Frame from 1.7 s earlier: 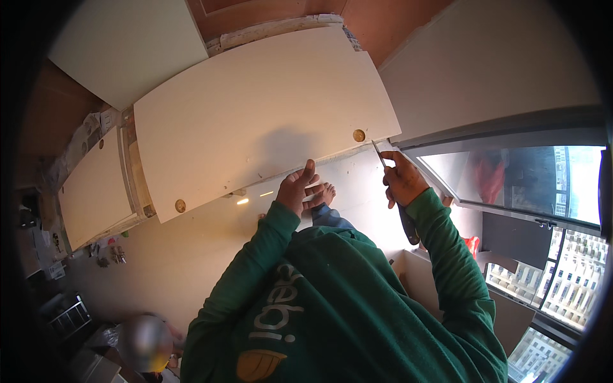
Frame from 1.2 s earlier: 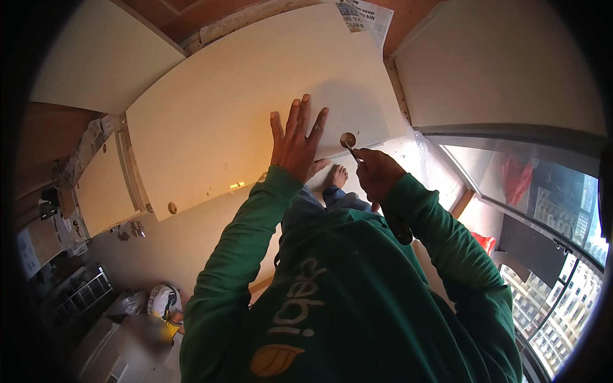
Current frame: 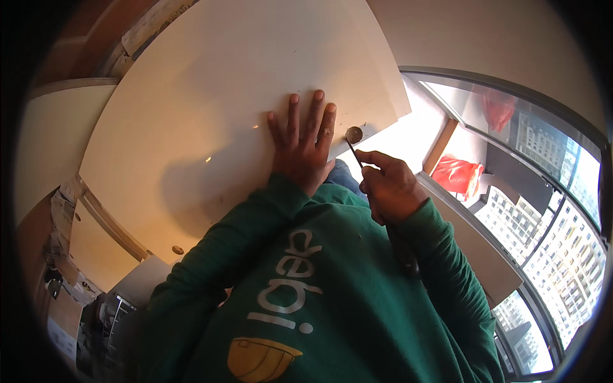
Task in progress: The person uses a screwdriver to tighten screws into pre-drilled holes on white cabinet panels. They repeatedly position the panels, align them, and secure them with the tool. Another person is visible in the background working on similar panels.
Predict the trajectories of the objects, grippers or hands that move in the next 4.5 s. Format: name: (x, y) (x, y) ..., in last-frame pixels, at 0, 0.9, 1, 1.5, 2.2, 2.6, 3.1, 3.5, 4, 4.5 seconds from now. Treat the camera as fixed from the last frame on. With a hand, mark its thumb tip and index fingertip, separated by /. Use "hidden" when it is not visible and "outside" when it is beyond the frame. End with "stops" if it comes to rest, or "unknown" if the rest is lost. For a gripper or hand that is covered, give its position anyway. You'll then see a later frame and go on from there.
metal file with black and yellow handle: (383, 211) (393, 198) (389, 203) (395, 198) (400, 198) (395, 202) (413, 189) (420, 152) (428, 136) (433, 135)
left hand: (330, 158)/(334, 106) (329, 159)/(330, 106) (328, 160)/(332, 107) (331, 157)/(334, 104) (330, 156)/(333, 105) (330, 157)/(332, 108) (335, 159)/(338, 109) (333, 150)/(332, 103) (329, 143)/(328, 101) (328, 139)/(325, 98)
right hand: (362, 162)/(351, 148) (373, 170)/(365, 151) (371, 177)/(361, 155) (375, 175)/(370, 156) (378, 168)/(371, 161) (376, 175)/(368, 163) (394, 170)/(377, 142) (391, 146)/(364, 134) (389, 137)/(383, 132) (392, 138)/(382, 130)

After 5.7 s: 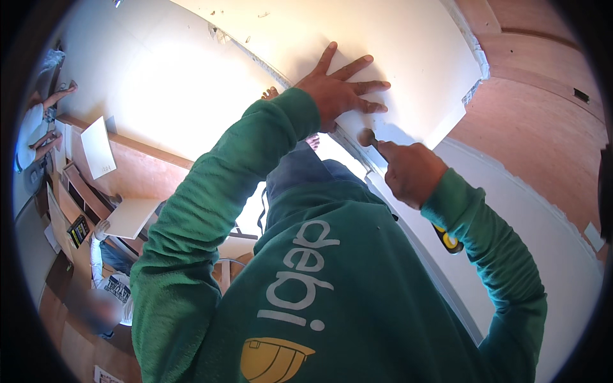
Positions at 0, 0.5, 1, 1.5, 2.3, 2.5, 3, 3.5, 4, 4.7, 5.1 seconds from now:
metal file with black and yellow handle: (414, 191) (429, 175) (425, 183) (431, 166) (435, 144) (436, 133) (399, 233) (341, 212) (325, 183) (335, 122) (331, 124)
right hand: (393, 167)/(385, 152) (404, 167)/(388, 143) (394, 169)/(392, 155) (403, 158)/(389, 134) (399, 146)/(393, 132) (403, 133)/(400, 131) (401, 210)/(391, 182) (360, 176)/(349, 158) (356, 151)/(339, 134) (387, 148)/(355, 114) (360, 130)/(354, 116)

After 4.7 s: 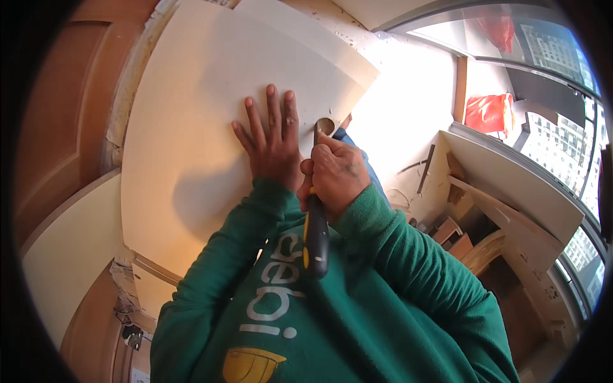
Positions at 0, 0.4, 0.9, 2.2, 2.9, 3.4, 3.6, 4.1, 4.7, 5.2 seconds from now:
metal file with black and yellow handle: (316, 194) (318, 184) (347, 205) (311, 47) (333, 48) (339, 47) (351, 48) (341, 46) (362, 51) (349, 26)
left hand: (296, 135)/(285, 93) (305, 139)/(292, 94) (318, 146)/(294, 94) (330, 116)/(277, 95) (330, 115)/(277, 94) (330, 114)/(279, 93) (329, 114)/(279, 93) (331, 112)/(278, 93) (337, 111)/(284, 93) (336, 106)/(300, 94)
right hand: (335, 128)/(305, 160) (320, 148)/(307, 156) (330, 169)/(319, 160) (321, 84)/(314, 76) (335, 74)/(315, 93) (336, 81)/(321, 94) (342, 82)/(324, 96) (341, 83)/(322, 92) (347, 84)/(326, 93) (353, 38)/(328, 48)

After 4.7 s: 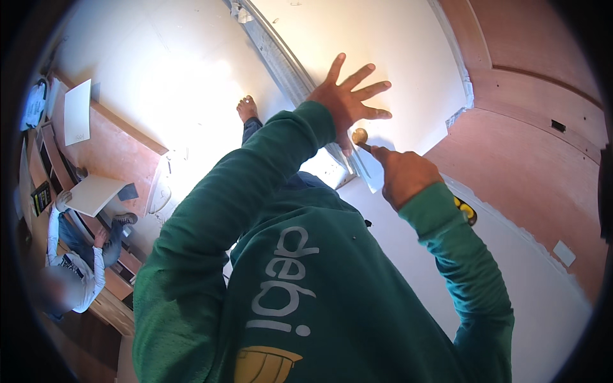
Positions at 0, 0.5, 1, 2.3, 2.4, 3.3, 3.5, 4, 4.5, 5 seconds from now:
metal file with black and yellow handle: (418, 179) (425, 176) (397, 203) (324, 30) (300, 12) hidden hidden hidden hidden hidden
left hand: (344, 145)/(387, 113) (343, 145)/(374, 122) (345, 167)/(352, 156) outside outside unknown
right hand: (393, 162)/(380, 144) (417, 176)/(412, 158) (389, 205)/(390, 201) (323, 33)/(327, 14) (299, 13)/(302, 4) unknown

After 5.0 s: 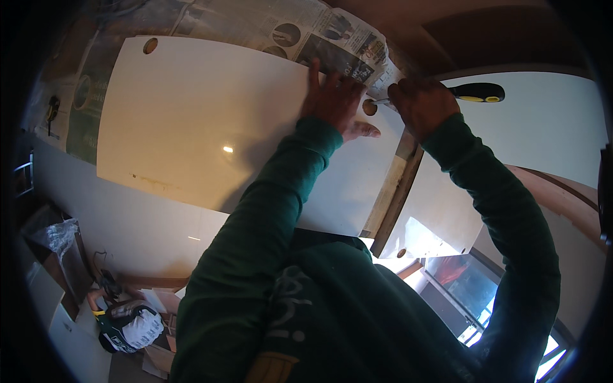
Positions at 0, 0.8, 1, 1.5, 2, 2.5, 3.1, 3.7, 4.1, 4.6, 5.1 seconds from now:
metal file with black and yellow handle: (437, 95) (438, 106) (436, 92) (438, 107) (436, 100) (441, 117) (442, 104) (438, 104) (438, 103) (444, 114) (435, 116)
left hand: (374, 132)/(362, 84) (374, 128)/(365, 86) (373, 118)/(364, 88) (369, 113)/(365, 86) (370, 111)/(362, 89) (375, 131)/(367, 87) (375, 129)/(368, 96) (372, 130)/(366, 97) stops
right hand: (401, 102)/(404, 97) (397, 109)/(401, 100) (394, 100)/(391, 90) (393, 99)/(392, 92) (397, 101)/(394, 94) (404, 110)/(401, 98) (408, 105)/(390, 98) (406, 110)/(390, 99) (403, 109)/(390, 99) (409, 114)/(392, 103) (397, 115)/(387, 106)

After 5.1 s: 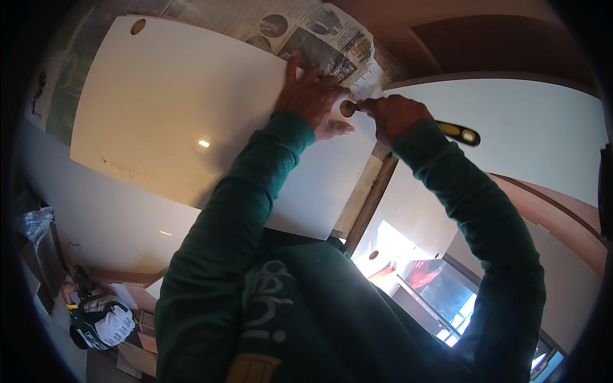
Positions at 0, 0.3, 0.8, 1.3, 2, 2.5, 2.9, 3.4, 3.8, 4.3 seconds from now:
metal file with black and yellow handle: (417, 121) (422, 133) (415, 140) (419, 123) (419, 129) (393, 135) (418, 136) (378, 145) (369, 175) (322, 154)
left hand: (349, 131)/(347, 96) (349, 131)/(346, 95) (349, 132)/(345, 96) (350, 132)/(348, 96) (348, 131)/(347, 96) (347, 133)/(347, 98) (350, 134)/(348, 99) (344, 133)/(344, 98) (334, 131)/(346, 99) (315, 127)/(341, 99)
right hand: (377, 117)/(368, 107) (382, 122)/(376, 116) (376, 127)/(367, 115) (386, 120)/(372, 107) (379, 119)/(373, 112) (367, 123)/(364, 119) (383, 125)/(379, 118) (362, 133)/(356, 131) (349, 134)/(342, 138) (345, 115)/(336, 112)

